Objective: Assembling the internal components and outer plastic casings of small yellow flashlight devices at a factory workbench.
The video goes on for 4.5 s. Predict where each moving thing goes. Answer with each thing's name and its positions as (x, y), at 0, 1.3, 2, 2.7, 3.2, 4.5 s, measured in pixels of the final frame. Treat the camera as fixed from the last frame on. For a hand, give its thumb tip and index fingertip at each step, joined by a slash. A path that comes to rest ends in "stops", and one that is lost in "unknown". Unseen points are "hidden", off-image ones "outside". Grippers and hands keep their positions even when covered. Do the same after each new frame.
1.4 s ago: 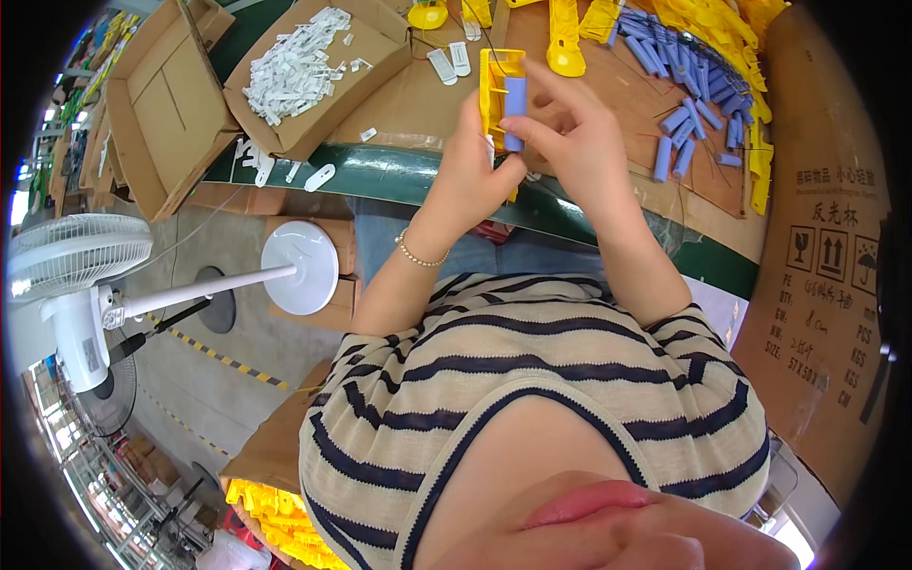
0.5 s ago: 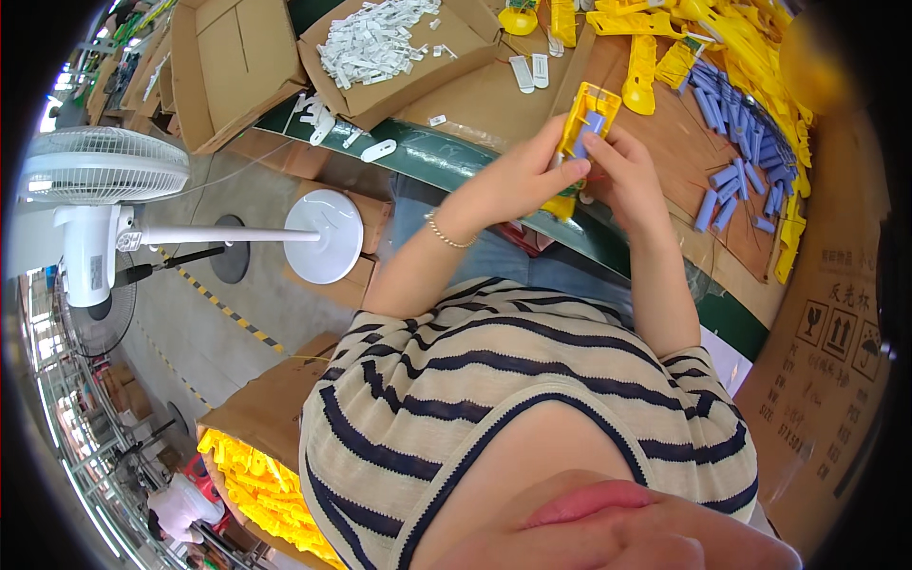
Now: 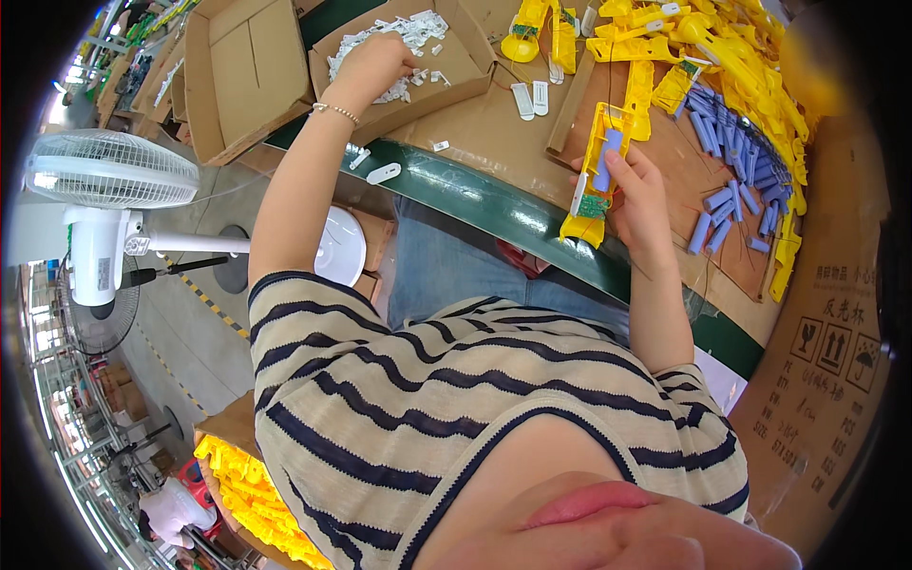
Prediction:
yellow flashlight casing: (597, 174) (600, 162) (565, 183) outside stops
blue cylindrical battery: (607, 160) (599, 165) (576, 166) outside outside hidden
small white plastic clip: hidden (581, 135) (559, 118) hidden hidden hidden
yellow flashlight casing: hidden hidden hidden (650, 6) (650, 6) (596, 138)
left hand: (407, 68)/(407, 62) (567, 134)/(569, 122) (550, 114)/(553, 107) outside (629, 40)/(621, 16) (620, 95)/(621, 69)
right hand: (610, 151)/(592, 142) (579, 178)/(602, 151) (580, 195)/(574, 171) (630, 181)/(622, 165) (615, 178)/(606, 167) (575, 198)/(587, 139)

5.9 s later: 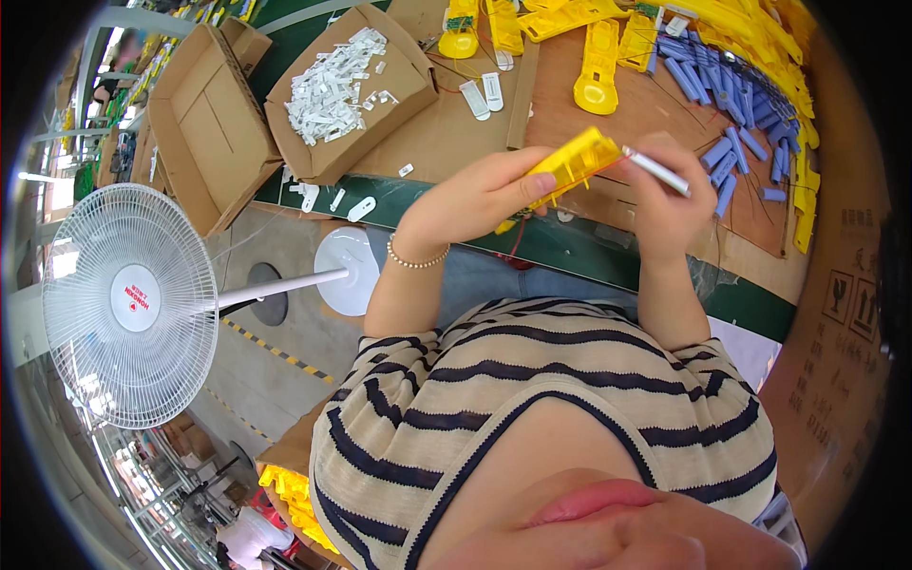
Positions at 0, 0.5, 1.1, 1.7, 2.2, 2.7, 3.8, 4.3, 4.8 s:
yellow flashlight casing: (559, 174) (527, 147) (551, 147) (557, 206) (557, 220) (561, 222) (531, 138) (529, 151) (526, 154)
white wired LED panel: (657, 171) (669, 150) (603, 137) (559, 120) (580, 160) (568, 163) hidden hidden hidden
blue cylindrical battery: hidden hidden hidden hidden hidden hidden (720, 158) (720, 156) (694, 123)
left hand: (556, 183)/(569, 181) (506, 119)/(542, 127) (556, 171)/(564, 137) (547, 153)/(523, 101) (562, 206)/(562, 186) (567, 182)/(574, 130) (548, 169)/(536, 113) (541, 174)/(542, 130) (538, 174)/(536, 135)
right hand: (618, 163)/(631, 152) (685, 169)/(675, 126) (622, 144)/(606, 125) (579, 163)/(574, 119) (600, 172)/(570, 129) (585, 170)/(566, 130) (552, 183)/(565, 183) (726, 161)/(720, 137) (711, 132)/(700, 113)

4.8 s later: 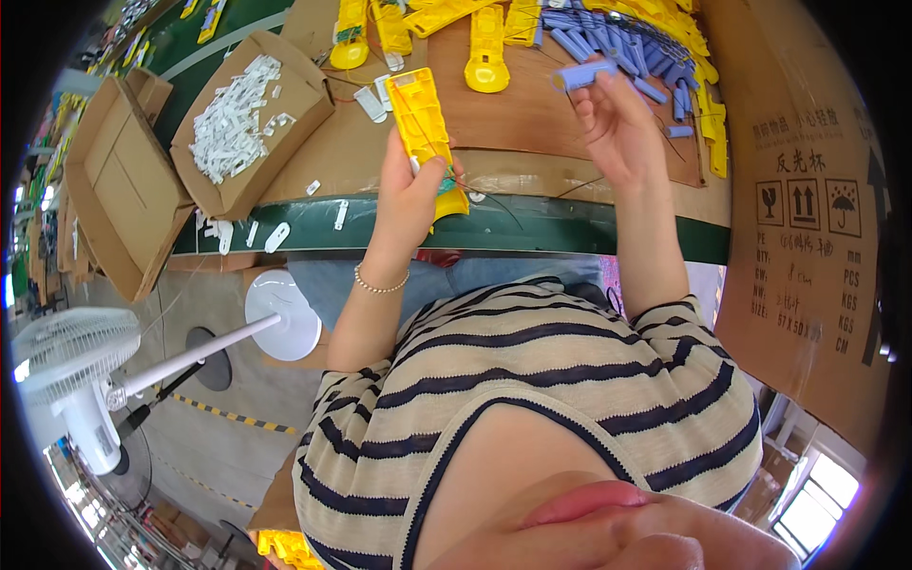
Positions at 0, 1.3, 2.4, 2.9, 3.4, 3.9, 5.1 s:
yellow flashlight casing: (428, 144) (436, 136) (488, 154) (451, 175) (437, 195) (470, 222) outside
blue cylindrical battery: (587, 73) (446, 136) (488, 115) (449, 169) (424, 200) (459, 220) outside
small white plastic clip: (341, 215) (341, 215) hidden (346, 186) (409, 170) hidden hidden
left hand: (442, 159)/(434, 123) (468, 154)/(434, 113) (364, 185)/(360, 179) (338, 197)/(334, 186) (398, 185)/(395, 160) (423, 187)/(414, 175) (92, 461)/(139, 521)
right hand: (605, 80)/(592, 66) (461, 135)/(455, 116) (510, 91)/(475, 100) (465, 154)/(444, 143) (434, 216)/(429, 176) (456, 221)/(442, 209) (643, 51)/(632, 45)

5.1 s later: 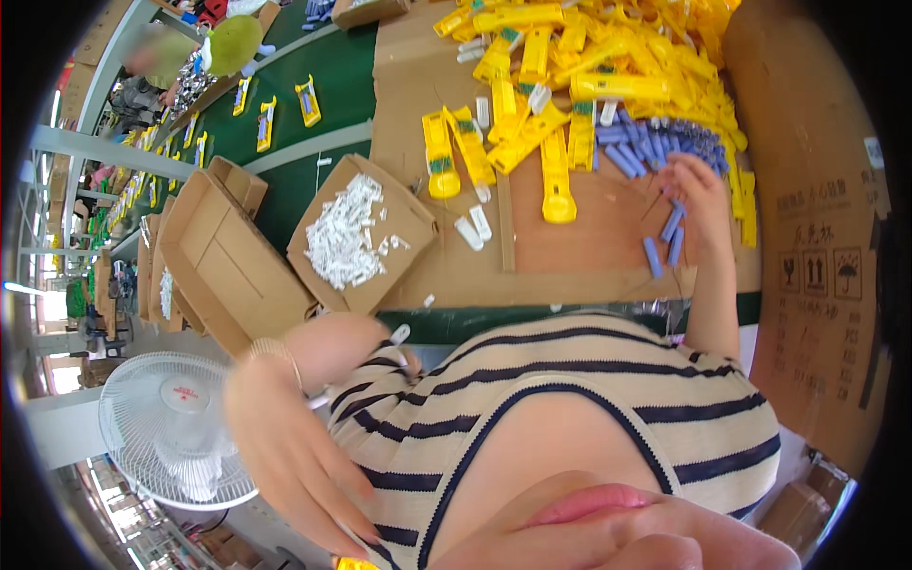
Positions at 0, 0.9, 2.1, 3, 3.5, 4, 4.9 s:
yellow flashlight casing: (439, 154) (439, 154) (439, 154) (439, 154) (439, 154) (437, 150) (375, 200)
left hand: (300, 516)/(330, 548) (384, 542)/(413, 560) (405, 433)/(443, 421) (416, 425)/(465, 399) (414, 409)/(456, 379) (441, 140)/(424, 136) (375, 196)/(352, 161)
right hand: (677, 167)/(668, 158) (744, 226)/(738, 213) (447, 537)/(416, 544) outside unknown

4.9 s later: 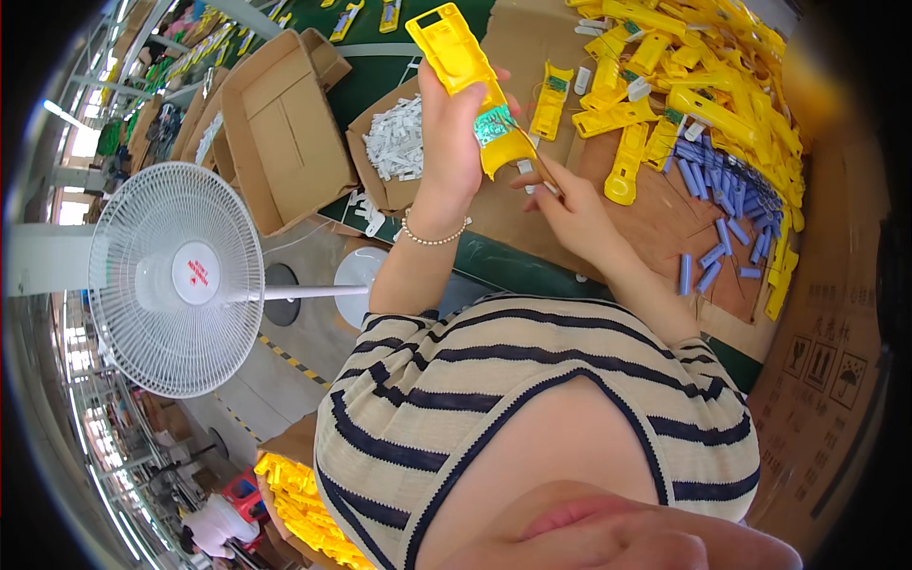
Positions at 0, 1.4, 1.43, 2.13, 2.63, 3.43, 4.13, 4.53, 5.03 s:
yellow flashlight casing: (472, 90) (581, 206) (583, 205) (570, 191) (566, 205) (566, 246) (569, 241) (569, 184) (543, 169)
white wired LED panel: hidden (575, 162) (575, 161) (566, 163) (548, 189) (545, 204) (578, 190) hidden hidden
left hand: (474, 85)/(464, 50) (571, 241)/(576, 193) (576, 243)/(582, 194) (560, 220)/(554, 178) (540, 195)/(545, 182) (521, 210)/(529, 201) (565, 221)/(569, 191) (570, 214)/(565, 163) (537, 203)/(540, 162)
right hand: (531, 196)/(532, 140) (599, 187)/(591, 211) (595, 186)/(588, 205) (571, 198)/(568, 161) (545, 173)/(534, 143) (565, 229)/(556, 195) (593, 200)/(573, 177) (578, 165)/(580, 139) (553, 185)/(553, 182)

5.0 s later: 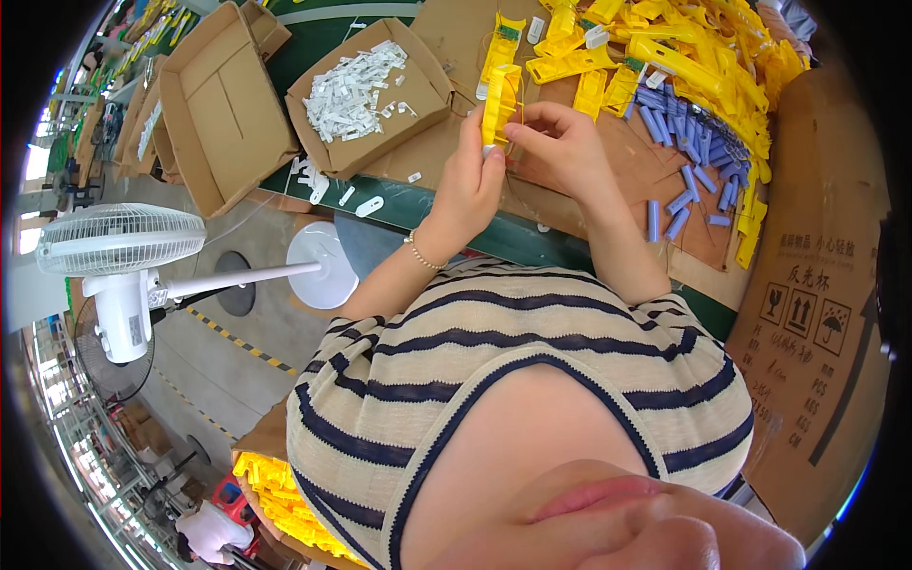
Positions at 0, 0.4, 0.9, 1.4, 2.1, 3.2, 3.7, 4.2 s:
yellow flashlight casing: (499, 114) (481, 120) (501, 117) (488, 117) (487, 132) (514, 129) (518, 169) (514, 151)
blue cylindrical battery: hidden hidden hidden hidden (632, 117) (525, 129) (520, 153) (519, 141)
left hand: (494, 150)/(496, 108) (495, 139)/(484, 102) (503, 136)/(508, 110) (500, 142)/(494, 114) (498, 151)/(485, 105) (528, 160)/(498, 102) (518, 177)/(518, 155) (506, 168)/(502, 149)
right hand: (511, 131)/(510, 128) (503, 148)/(509, 149) (513, 137)/(517, 140) (508, 161)/(518, 157) (628, 118)/(629, 113) (529, 130)/(535, 120) (511, 144)/(494, 142) (512, 142)/(503, 133)

